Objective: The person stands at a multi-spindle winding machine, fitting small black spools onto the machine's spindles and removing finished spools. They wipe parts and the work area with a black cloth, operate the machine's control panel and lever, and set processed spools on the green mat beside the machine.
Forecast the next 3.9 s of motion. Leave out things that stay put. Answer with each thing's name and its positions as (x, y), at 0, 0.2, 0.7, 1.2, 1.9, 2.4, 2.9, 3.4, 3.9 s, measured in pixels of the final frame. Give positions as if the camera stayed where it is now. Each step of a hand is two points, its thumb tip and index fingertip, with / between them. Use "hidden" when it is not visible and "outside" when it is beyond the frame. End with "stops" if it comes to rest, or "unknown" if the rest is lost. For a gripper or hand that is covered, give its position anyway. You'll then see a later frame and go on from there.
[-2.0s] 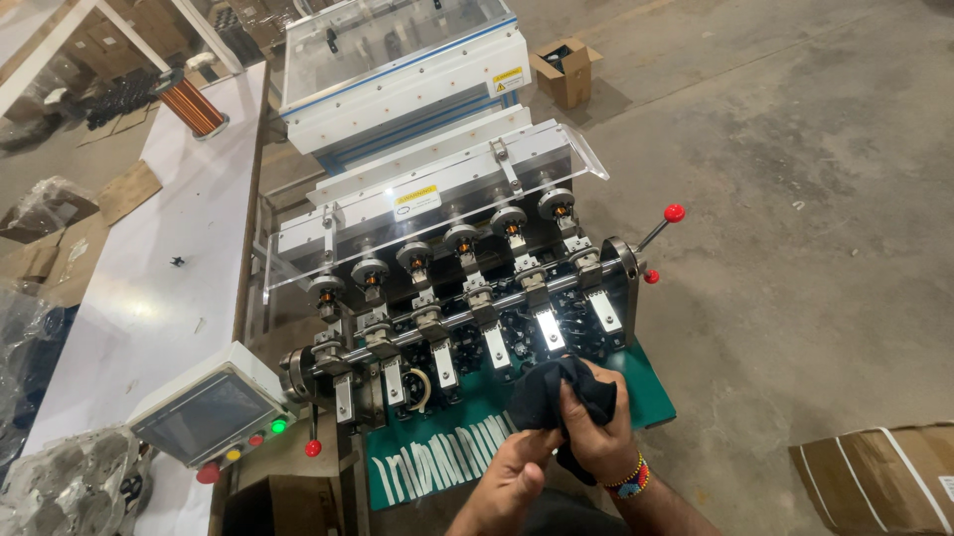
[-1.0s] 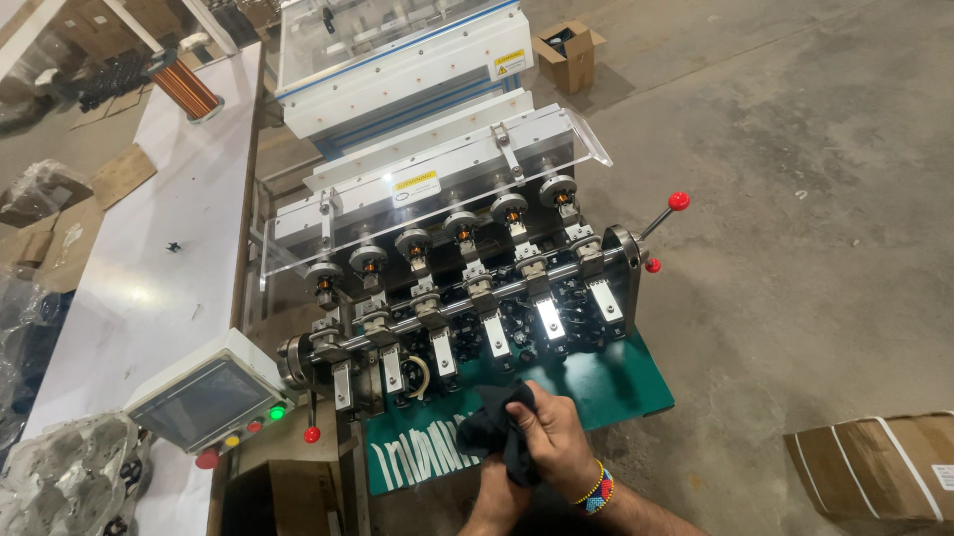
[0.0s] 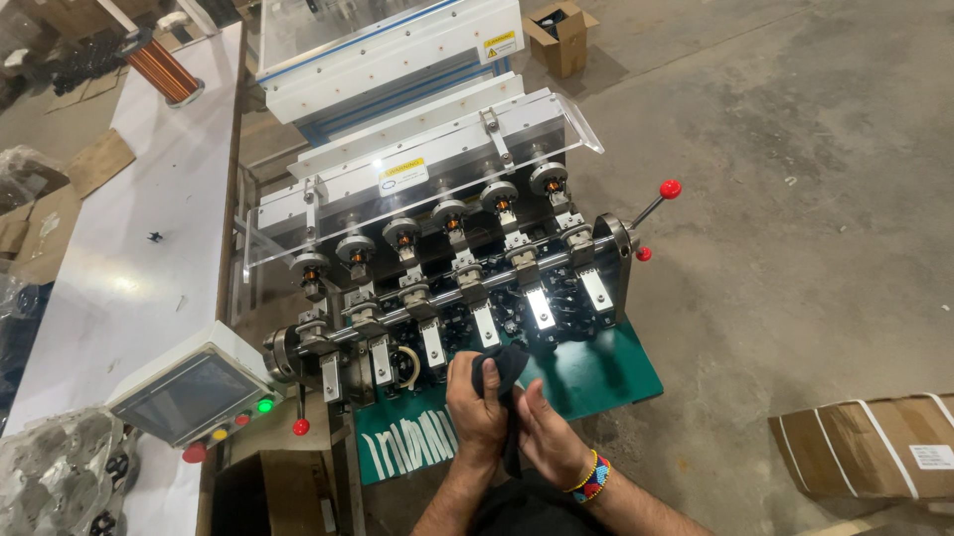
black cloth: (504, 372) (497, 370) (489, 356) (514, 360) (549, 401) (651, 360) (595, 381) (631, 370) (566, 425)
left hand: (490, 362)/(496, 371) (471, 349)/(493, 366) (454, 377)/(473, 323) (499, 452)/(529, 369) (507, 447)/(551, 427) (475, 499)/(458, 480) (447, 525)/outside (436, 521)/outside (466, 465)/(472, 468)
right hand: (538, 380)/(485, 382) (526, 397)/(487, 386) (488, 401)/(489, 344) (513, 386)/(517, 335) (536, 399)/(536, 391) (635, 359)/(665, 350) (524, 389)/(554, 353) (568, 375)/(595, 343) (573, 422)/(556, 405)

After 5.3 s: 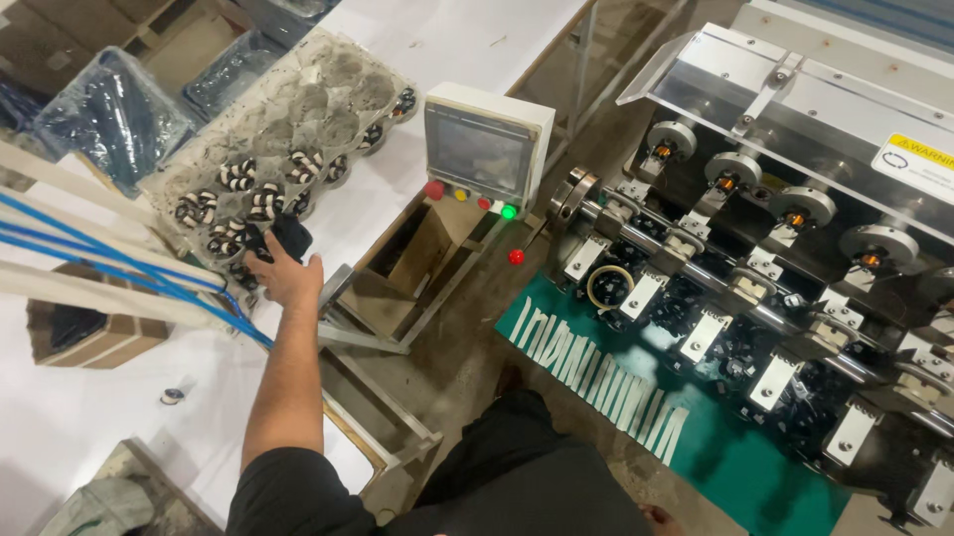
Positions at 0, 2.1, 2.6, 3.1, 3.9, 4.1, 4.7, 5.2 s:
left hand: (319, 252)/(262, 227) (550, 219)/(548, 250) (545, 226)/(540, 243) (550, 219)/(543, 237) (518, 197)/(539, 216) (508, 224)/(542, 242) (548, 400)/(514, 423) (544, 401)/(553, 396)
right hand: (617, 481)/(624, 481) outside unknown

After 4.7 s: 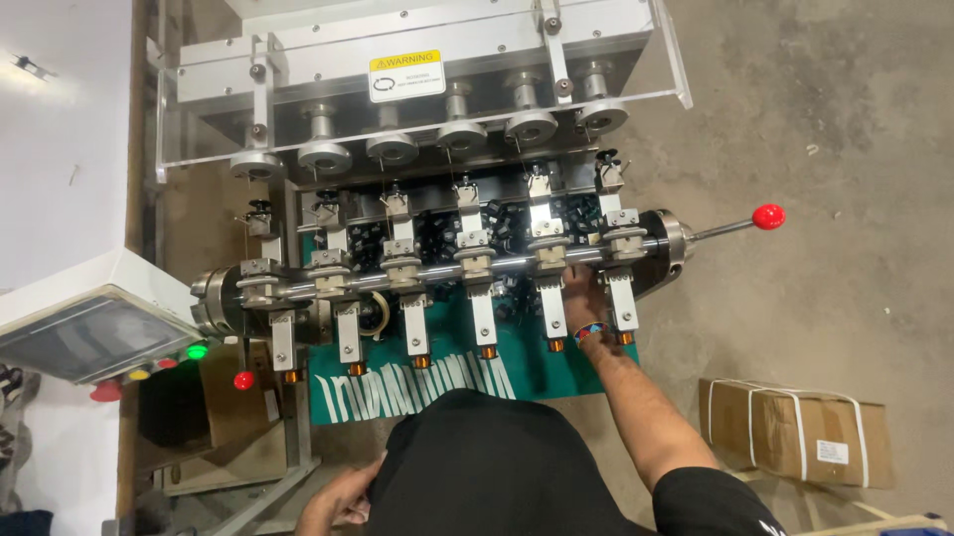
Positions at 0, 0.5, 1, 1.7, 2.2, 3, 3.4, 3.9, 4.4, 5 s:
black-handled scissors: hidden hidden (448, 397) (427, 421) (419, 422) (422, 410) (433, 412) (483, 402) (722, 325) (678, 213)
left hand: (390, 443)/(385, 484) (384, 451)/(394, 434) (390, 435)/(390, 421) (373, 443)/(375, 447) (353, 443)/(355, 440) (355, 437)/(343, 441) (349, 435)/(333, 457) (353, 453)/(346, 466) (498, 383)/(500, 393) (624, 195)/(602, 201)
right hand: (560, 280)/(565, 261) (556, 279)/(567, 267) (456, 410)/(462, 384) (428, 436)/(440, 411) (413, 431)/(425, 405) (419, 422)/(429, 399) (431, 426)/(443, 404) (489, 422)/(501, 402) (735, 365)/(719, 309) (695, 234)/(678, 189)

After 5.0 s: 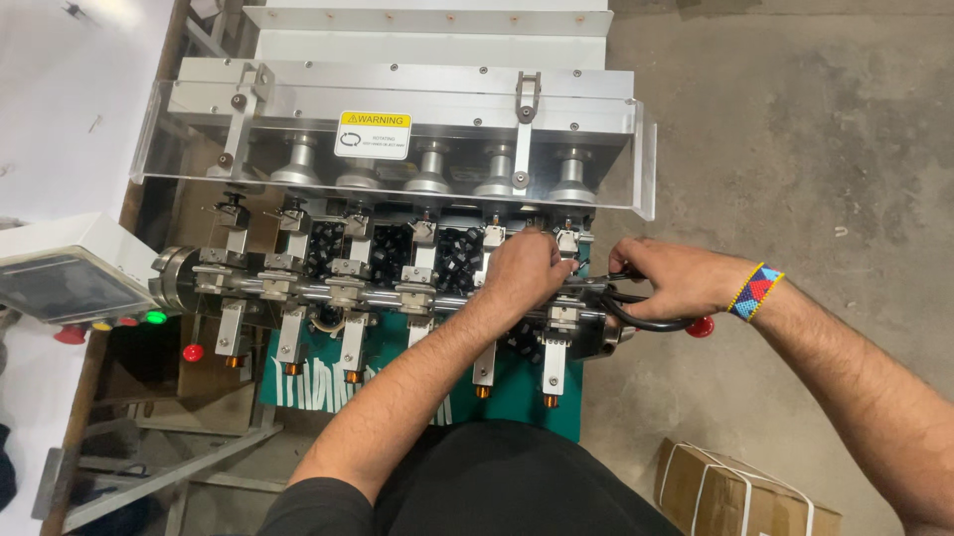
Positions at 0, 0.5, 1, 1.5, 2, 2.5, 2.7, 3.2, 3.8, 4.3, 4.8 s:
black-handled scissors: (611, 295) (653, 323) (674, 376) (530, 289) (593, 359) (498, 286) (454, 286) (503, 342) (404, 272) (390, 287) (407, 329)
left hand: (569, 263)/(550, 262) (567, 249)/(557, 249) (586, 263)/(584, 256) (486, 247)/(475, 253) (514, 248)/(507, 252) (416, 221)/(402, 227) (422, 246)/(408, 248) (433, 248)/(428, 255) (347, 224)/(336, 231) (337, 209)/(329, 214) (383, 240)/(377, 243)
right hand: (618, 321)/(619, 270) (662, 344)/(664, 309) (684, 401)/(669, 363) (547, 311)/(547, 269) (604, 385)/(603, 342) (514, 320)/(517, 267) (470, 311)/(473, 262) (520, 364)/(511, 321) (414, 309)/(426, 253) (405, 303)/(401, 267) (423, 353)/(414, 309)

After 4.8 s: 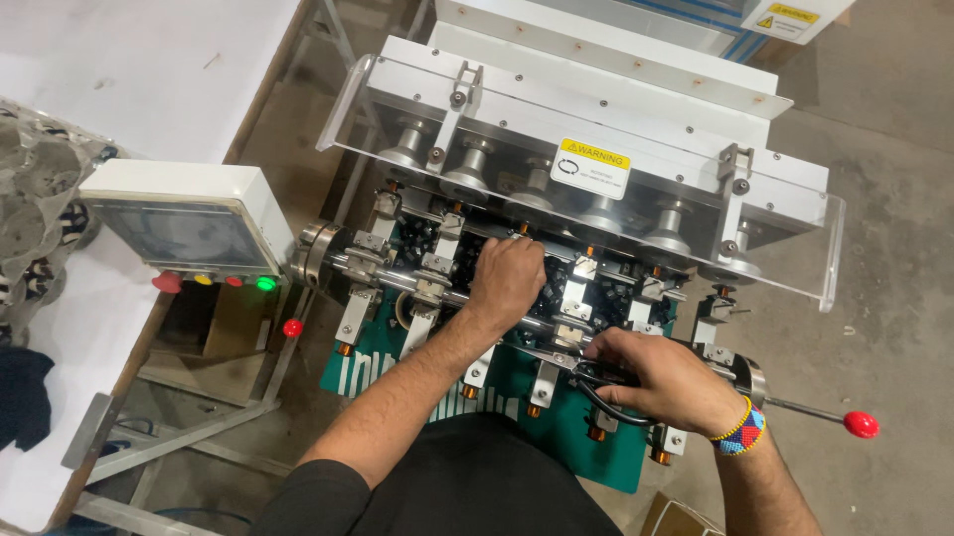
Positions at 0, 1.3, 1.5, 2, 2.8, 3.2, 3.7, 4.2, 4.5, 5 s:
black-handled scissors: (581, 369) (462, 334) (436, 277) (393, 293) (500, 472) (504, 476) hidden hidden hidden hidden
left hand: (540, 267)/(534, 270) (458, 247)/(447, 248) (398, 204)/(381, 215) (360, 196)/(355, 195) (363, 193)/(355, 196) (395, 230)/(391, 232) (439, 242)/(422, 245) (589, 285)/(585, 285) (619, 288)/(601, 287) (646, 460)/(636, 454)
right hand: (600, 397)/(589, 350) (471, 360)/(474, 311) (438, 318)/(456, 263) (413, 327)/(416, 285) (501, 494)/(503, 473) (508, 485)/(509, 471) (584, 357)/(598, 342) (555, 464)/(558, 450) (605, 498)/(608, 488) (633, 479)/(630, 466)

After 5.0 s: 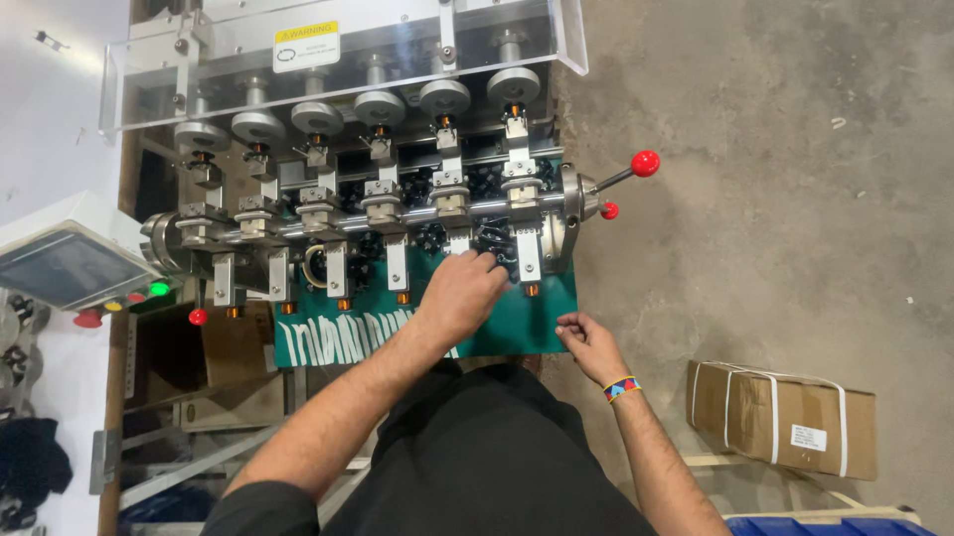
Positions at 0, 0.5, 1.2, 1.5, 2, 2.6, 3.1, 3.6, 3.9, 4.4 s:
black spool wound with copper wire: (531, 289) (527, 303) (349, 368) (293, 338) (324, 343) (362, 353) (339, 351) (324, 361) (304, 364) (312, 380)
white tape strip: hidden hidden (433, 330) (433, 330) (433, 330) (433, 330) (383, 370) (358, 360) (338, 372) (342, 377)
left hand: (504, 289)/(493, 288) (537, 313)/(533, 325) (352, 381)/(358, 350) (314, 351)/(324, 325) (341, 359)/(351, 330) (372, 367)/(370, 342) (359, 364)/(350, 335) (337, 371)/(336, 342) (313, 364)/(334, 351) (318, 395)/(333, 360)
right hand: (556, 327)/(556, 319) (545, 282)/(526, 290) (389, 343)/(383, 381) (335, 386)/(336, 397) (329, 378)/(336, 383) (435, 317)/(440, 299) (384, 372)/(383, 360) (362, 383)/(371, 368) (345, 385)/(345, 382) (357, 374)/(361, 366)

